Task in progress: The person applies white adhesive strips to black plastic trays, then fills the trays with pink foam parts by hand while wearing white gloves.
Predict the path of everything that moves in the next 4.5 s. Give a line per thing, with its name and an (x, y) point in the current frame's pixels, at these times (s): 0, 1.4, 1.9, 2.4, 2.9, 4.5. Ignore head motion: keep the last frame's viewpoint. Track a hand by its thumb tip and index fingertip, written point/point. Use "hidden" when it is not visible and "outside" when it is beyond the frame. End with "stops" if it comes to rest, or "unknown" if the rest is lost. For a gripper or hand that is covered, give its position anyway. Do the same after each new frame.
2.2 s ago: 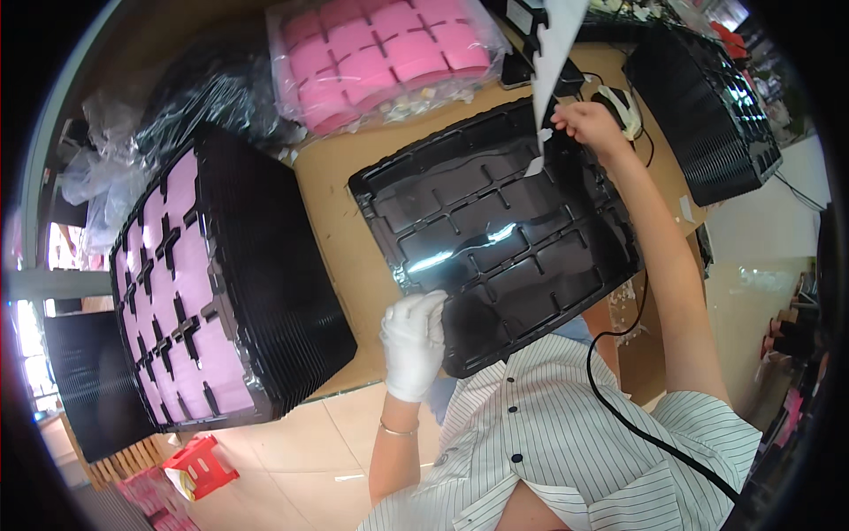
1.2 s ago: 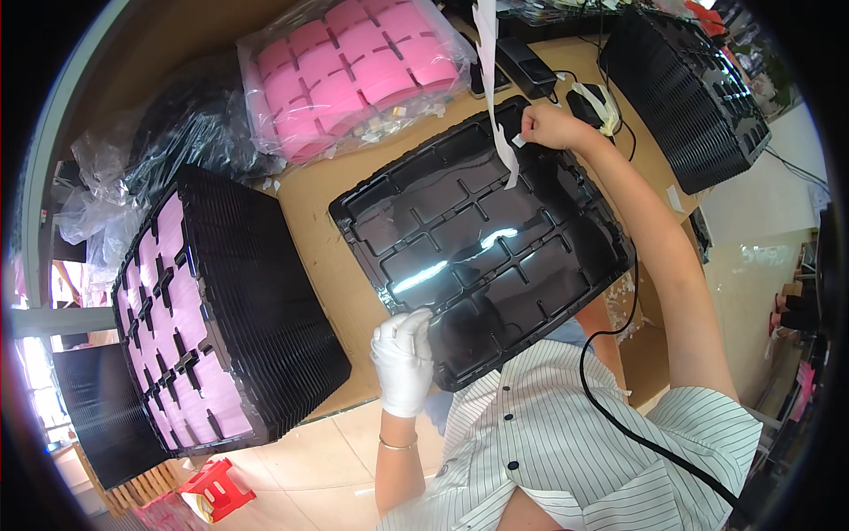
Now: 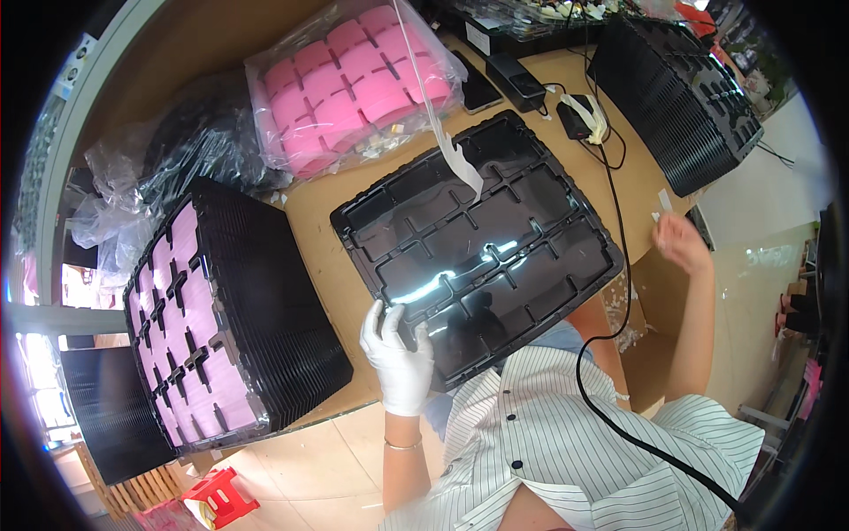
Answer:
pink foam sheet: (353, 85) (323, 88) (397, 161) (463, 214) (477, 238) (478, 245)
left hand: (416, 325)/(401, 304) (414, 139)/(388, 107) (359, 227)/(381, 198) (415, 296)/(373, 277) (418, 327)/(400, 310) (429, 331)/(394, 272)
right hand: (659, 239)/(666, 235) (360, 58)/(365, 52) (527, 91)/(507, 96) (567, 208)/(566, 176) (567, 221)/(563, 214) (573, 250)/(549, 199)

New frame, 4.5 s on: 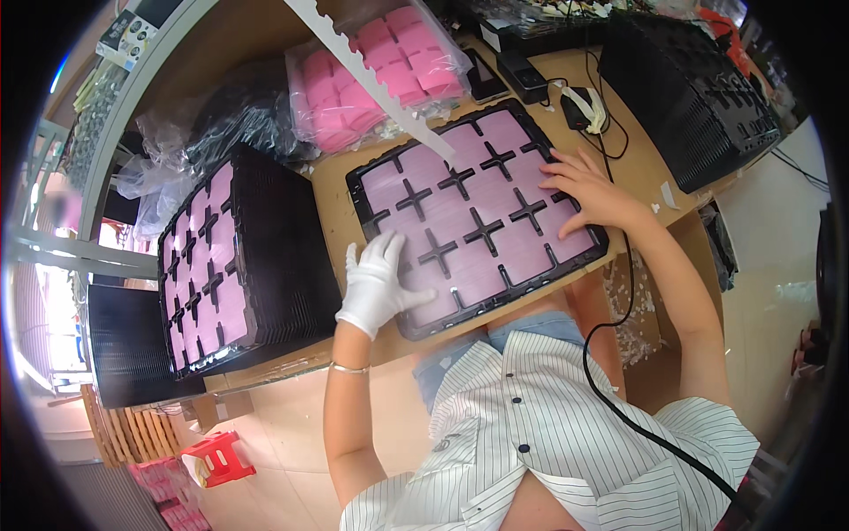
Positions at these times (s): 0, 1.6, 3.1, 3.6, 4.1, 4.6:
black plastic tray: (475, 220) (218, 265) (201, 258) stops
pink foam sheet: (475, 218) (212, 263) (196, 257) stops
left hand: (425, 294)/(399, 235) (170, 355)/(171, 348) (712, 83)/(718, 122) (677, 92)/(675, 106) (658, 84)/(665, 114) (726, 73)/(737, 94)
right hand: (570, 234)/(548, 182) (637, 214)/(613, 193) (753, 163)/(727, 159) (744, 171)/(723, 170) (739, 181)/(716, 178) (743, 157)/(717, 134)

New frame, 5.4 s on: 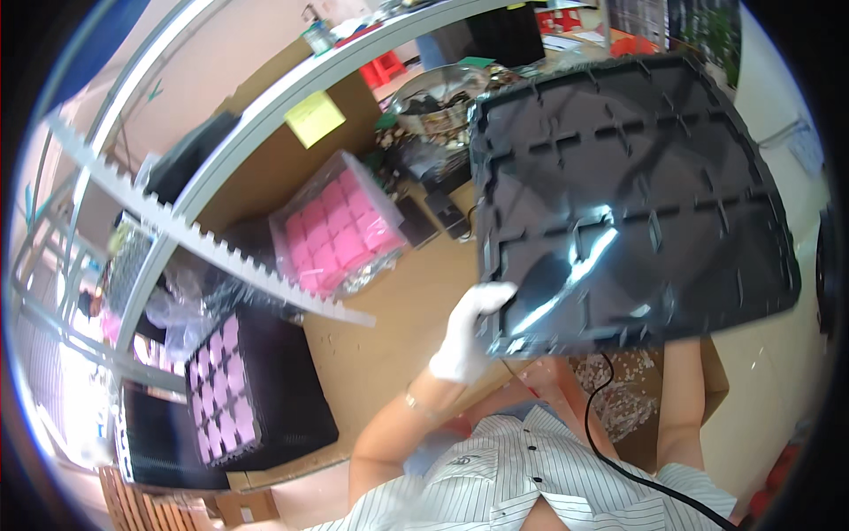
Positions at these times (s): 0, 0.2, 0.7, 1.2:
stack of black plastic trays: (626, 210) (547, 268) (404, 337) (403, 329)
left hand: (492, 296)/(507, 286) (403, 385)/(416, 379) (344, 419)/(345, 414) (345, 414)/(346, 407)
right hand: (687, 279)/(676, 269) (642, 313)/(626, 305) (483, 301)/(454, 298) (536, 321)/(511, 317)

